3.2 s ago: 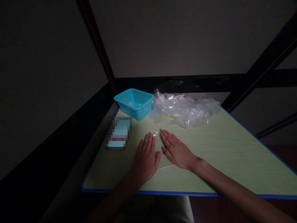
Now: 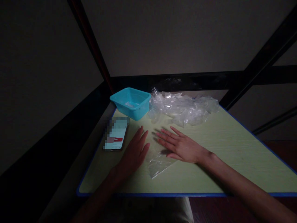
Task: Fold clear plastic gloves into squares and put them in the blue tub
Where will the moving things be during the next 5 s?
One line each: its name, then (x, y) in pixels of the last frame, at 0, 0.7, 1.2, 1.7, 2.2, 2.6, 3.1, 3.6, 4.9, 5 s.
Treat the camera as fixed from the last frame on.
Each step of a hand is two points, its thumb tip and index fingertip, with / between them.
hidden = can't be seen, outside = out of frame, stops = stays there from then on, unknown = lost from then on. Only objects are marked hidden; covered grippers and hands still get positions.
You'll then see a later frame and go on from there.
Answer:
left hand: (146, 144)/(148, 132) (141, 142)/(144, 133) (143, 144)/(148, 134) (143, 145)/(149, 137) (149, 155)/(157, 153) (147, 156)/(157, 154) (147, 156)/(157, 154) (147, 156)/(158, 154) (149, 157)/(157, 157) (152, 159)/(161, 158)
right hand: (163, 158)/(156, 143) (157, 178)/(162, 182) (158, 174)/(160, 179) (148, 176)/(149, 180) (187, 177)/(182, 179) (189, 165)/(176, 157) (189, 173)/(173, 165) (192, 189)/(180, 161) (188, 188)/(186, 193) (188, 188)/(184, 191)

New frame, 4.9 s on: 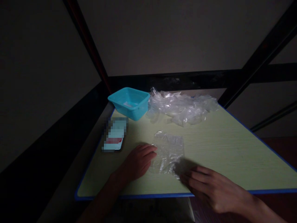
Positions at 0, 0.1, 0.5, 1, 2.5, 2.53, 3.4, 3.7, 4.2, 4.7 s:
clear plastic glove: (167, 154) (167, 154) (168, 155) (168, 154) (169, 153) (169, 153) (168, 153) (167, 151) (166, 143) (165, 142)
left hand: (149, 157)/(157, 157) (152, 160)/(161, 158) (171, 189)/(180, 167) (173, 198)/(181, 165) (164, 161)/(169, 160) (164, 161)/(169, 160) (151, 151)/(152, 154) (149, 149)/(150, 153) (151, 146)/(148, 150) (151, 143)/(149, 149)
right hand: (190, 188)/(187, 193) (189, 187)/(185, 191) (196, 182)/(187, 184) (197, 183)/(190, 186) (187, 167)/(178, 162) (187, 166)/(178, 162) (187, 162)/(180, 161) (184, 158)/(181, 161) (180, 147)/(182, 150) (180, 143)/(178, 138)

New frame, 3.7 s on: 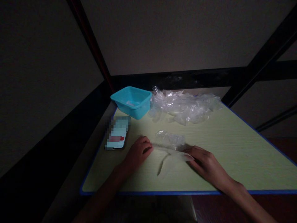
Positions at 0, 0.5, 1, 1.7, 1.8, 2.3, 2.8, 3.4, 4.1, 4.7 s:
clear plastic glove: (169, 149) (168, 142) (167, 141) (171, 141) (173, 141) (171, 140) stops
left hand: (151, 148)/(152, 152) (153, 144)/(150, 149) (153, 142)/(151, 147) (161, 137)/(164, 135) (177, 152)/(179, 141) (185, 164)/(182, 140) unknown
right hand: (187, 157)/(183, 160) (182, 145)/(184, 149) (182, 142)/(180, 137) (183, 141)/(180, 132) (183, 141)/(180, 132) (187, 140)/(184, 133) (187, 140)/(186, 137) (173, 147)/(168, 136) (173, 152)/(179, 131) (172, 153)/(175, 132)

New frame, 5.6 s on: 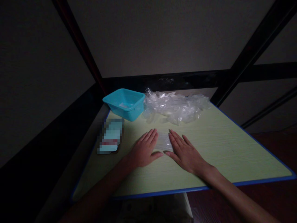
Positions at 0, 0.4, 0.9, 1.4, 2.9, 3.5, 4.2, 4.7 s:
clear plastic glove: (163, 141) (164, 142) (162, 141) (161, 140) (162, 141) (163, 140) (167, 142) (165, 129)
right hand: (165, 153)/(166, 134) (169, 152)/(171, 134) (156, 153)/(163, 130) (152, 150)/(159, 134) (176, 149)/(172, 150) (180, 147)/(179, 151) (179, 147)/(174, 150) (186, 110)/(177, 110)

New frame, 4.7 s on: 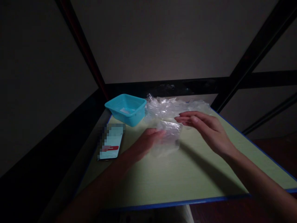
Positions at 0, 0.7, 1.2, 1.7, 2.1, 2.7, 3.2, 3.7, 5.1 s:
clear plastic glove: (167, 136) (158, 144) (159, 143) (161, 147) (162, 144) (161, 140) (162, 138) (163, 143) (166, 150)
left hand: (166, 131)/(169, 137) (157, 140)/(161, 137) (157, 140)/(158, 139) unknown
right hand: (188, 118)/(179, 117) (161, 143)/(159, 138) (162, 145)/(164, 144) (162, 147)/(164, 146) (163, 143)/(164, 142) (163, 140)/(162, 139) (163, 140)/(161, 137) (164, 138)/(163, 136) (163, 144)/(172, 142)

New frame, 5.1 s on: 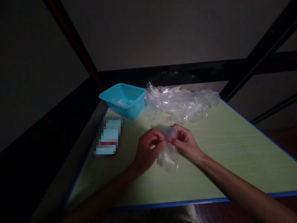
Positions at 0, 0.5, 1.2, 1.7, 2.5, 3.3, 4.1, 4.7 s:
clear plastic glove: (168, 148) (165, 153) (165, 147) (169, 128) (168, 135) (166, 126) (163, 129) (171, 152)
left hand: (164, 142)/(161, 140) (168, 147)/(161, 139) (165, 140)/(161, 140) (148, 117)/(146, 119) (148, 118)/(147, 119) (151, 119)/(144, 123) (144, 142)/(151, 146) (183, 176)/(182, 163)
right hand: (165, 141)/(175, 139) (173, 142)/(167, 142) (165, 140)/(167, 142) (191, 118)/(195, 121) (187, 116)/(185, 115) (182, 116)/(184, 118) (185, 129)/(184, 131) (199, 139)/(185, 132)

